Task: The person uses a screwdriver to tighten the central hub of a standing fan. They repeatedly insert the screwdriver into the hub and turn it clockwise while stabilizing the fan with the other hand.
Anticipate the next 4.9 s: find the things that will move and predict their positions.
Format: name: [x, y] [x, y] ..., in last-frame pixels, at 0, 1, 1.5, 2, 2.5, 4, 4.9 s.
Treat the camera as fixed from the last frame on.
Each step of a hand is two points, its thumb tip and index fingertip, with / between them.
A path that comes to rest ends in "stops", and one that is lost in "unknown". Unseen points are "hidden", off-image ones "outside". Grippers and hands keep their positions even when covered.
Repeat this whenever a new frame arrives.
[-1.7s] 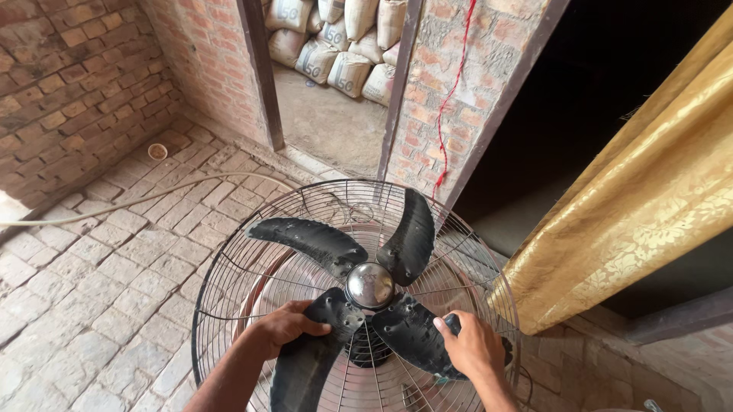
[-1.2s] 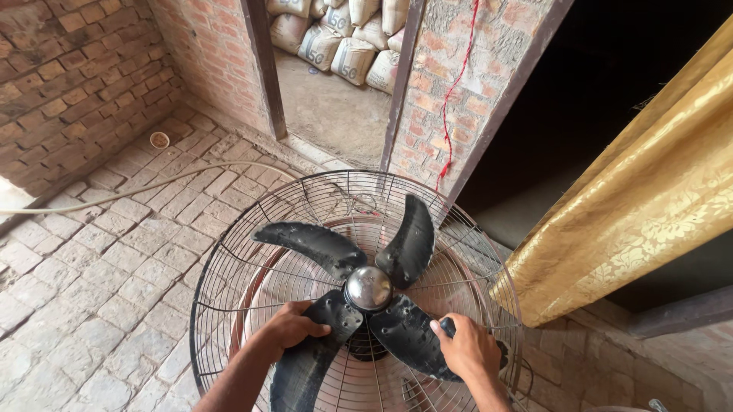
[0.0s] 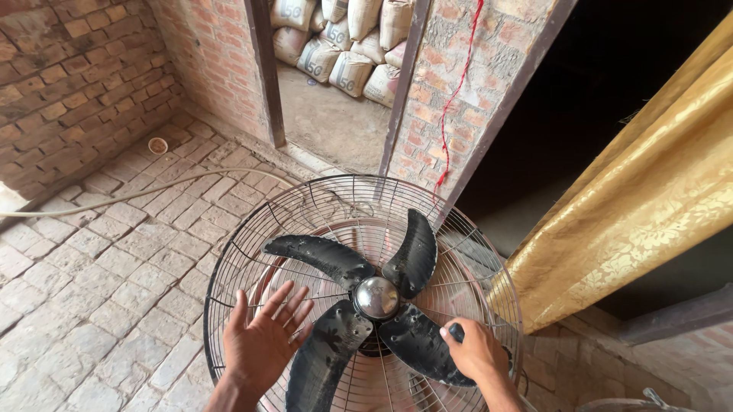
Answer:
black-handled screwdriver: [456, 333] outside outside outside outside outside outside
left hand: [238, 290]/[293, 282] outside outside outside outside outside outside
right hand: [442, 331]/[449, 329] outside outside outside outside outside outside

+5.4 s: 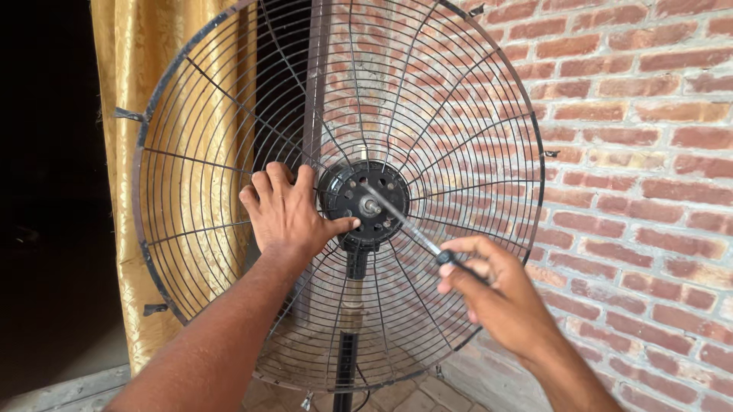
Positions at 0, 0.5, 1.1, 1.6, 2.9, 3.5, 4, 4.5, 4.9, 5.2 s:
black-handled screwdriver: [433, 248] [445, 229] [449, 221] [453, 217] [445, 188] [444, 192] stops
right hand: [442, 268]/[442, 254] [460, 241]/[458, 234] [461, 231]/[463, 217] [467, 225]/[466, 209] [478, 203]/[466, 195] [474, 207]/[473, 198] [477, 202]/[475, 187] [447, 212]/[478, 193] [483, 198]/[482, 195] [439, 207]/[488, 213]

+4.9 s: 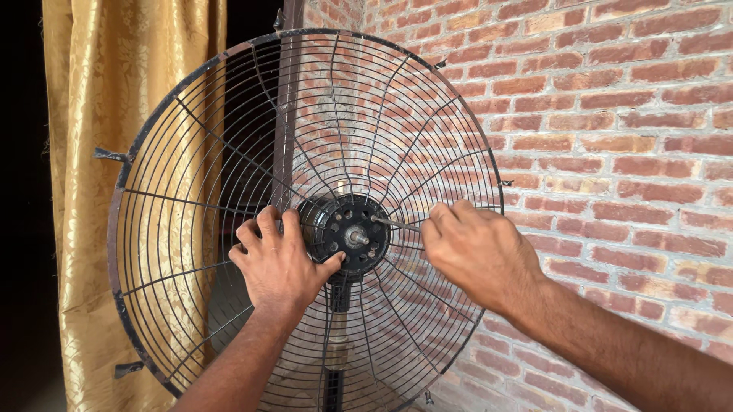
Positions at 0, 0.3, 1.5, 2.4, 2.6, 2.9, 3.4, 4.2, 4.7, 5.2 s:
black-handled screwdriver: [423, 229] [423, 229] [417, 228] [419, 228] [414, 229] [424, 229] [420, 230] [398, 237] [390, 237] [389, 240]
left hand: [337, 261]/[287, 218] [339, 257]/[287, 217] [362, 243]/[355, 240] [362, 244]/[357, 240] [363, 244]/[357, 240] [362, 243]/[356, 239] [352, 250]/[356, 231] [322, 269]/[326, 218] [332, 274]/[316, 228] [331, 270]/[319, 230]
right hand: [457, 231]/[455, 227] [417, 240]/[462, 244] [455, 233]/[462, 236] [423, 247]/[454, 244] [444, 236]/[447, 232] [421, 244]/[465, 244] [440, 246]/[460, 234] [409, 256]/[413, 242] [402, 257]/[392, 232] [400, 260]/[400, 237]

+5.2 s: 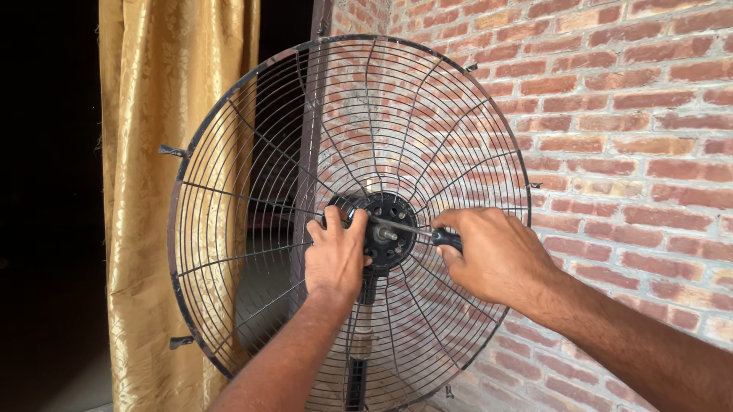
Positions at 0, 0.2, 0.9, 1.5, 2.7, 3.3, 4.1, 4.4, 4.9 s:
black-handled screwdriver: [428, 233] [430, 229] [423, 229] [413, 218] [419, 223] [420, 222] [422, 226] [412, 225] [419, 226]
right hand: [439, 254]/[440, 231] [445, 251]/[439, 223] [422, 242]/[451, 245] [440, 223]/[442, 218] [416, 239]/[462, 238] [427, 241]/[460, 224] [422, 248]/[457, 227] [452, 235]/[449, 220] [422, 240]/[461, 234]

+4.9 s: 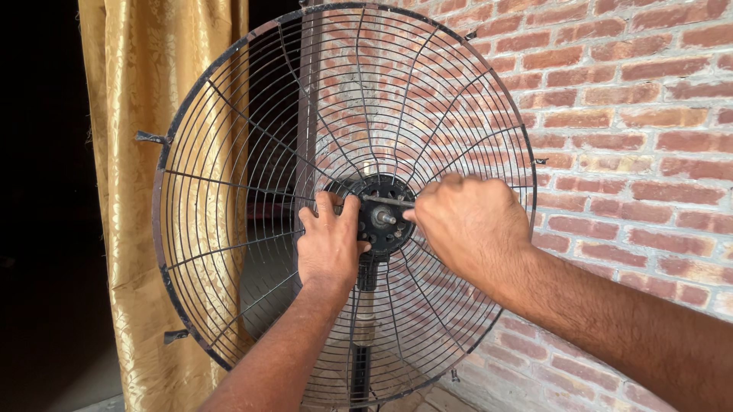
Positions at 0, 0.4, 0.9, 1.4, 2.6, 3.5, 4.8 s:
black-handled screwdriver: [412, 205] [420, 205] [445, 233] [418, 278] [398, 274] [404, 271] [408, 263]
left hand: [363, 250]/[349, 208] [364, 249]/[351, 205] [364, 251]/[348, 208] [364, 246]/[354, 203] [351, 255]/[293, 222] [358, 252]/[296, 227] [359, 247]/[301, 227]
right hand: [415, 220]/[456, 211] [427, 225]/[453, 201] [468, 243]/[472, 272] [438, 297]/[423, 285] [418, 277]/[401, 276] [421, 272]/[403, 269] [426, 256]/[406, 261]

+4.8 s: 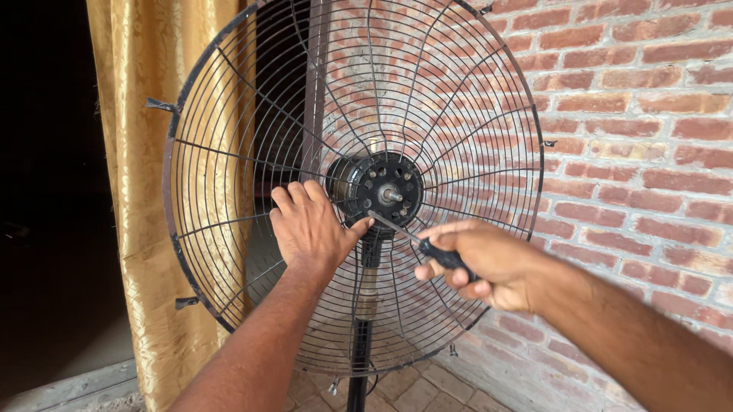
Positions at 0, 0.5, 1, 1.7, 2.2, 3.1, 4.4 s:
left hand: [369, 226]/[310, 203] [371, 226]/[309, 203] [372, 227]/[307, 201] [371, 228]/[313, 204] [371, 227]/[316, 203] [365, 230]/[321, 167] [363, 210]/[332, 164]
right hand: [440, 236]/[418, 241] [449, 245]/[427, 250] [448, 249]/[427, 252] [437, 248]/[428, 240] [443, 237]/[426, 245] [435, 233]/[419, 234] [419, 233]/[412, 232]

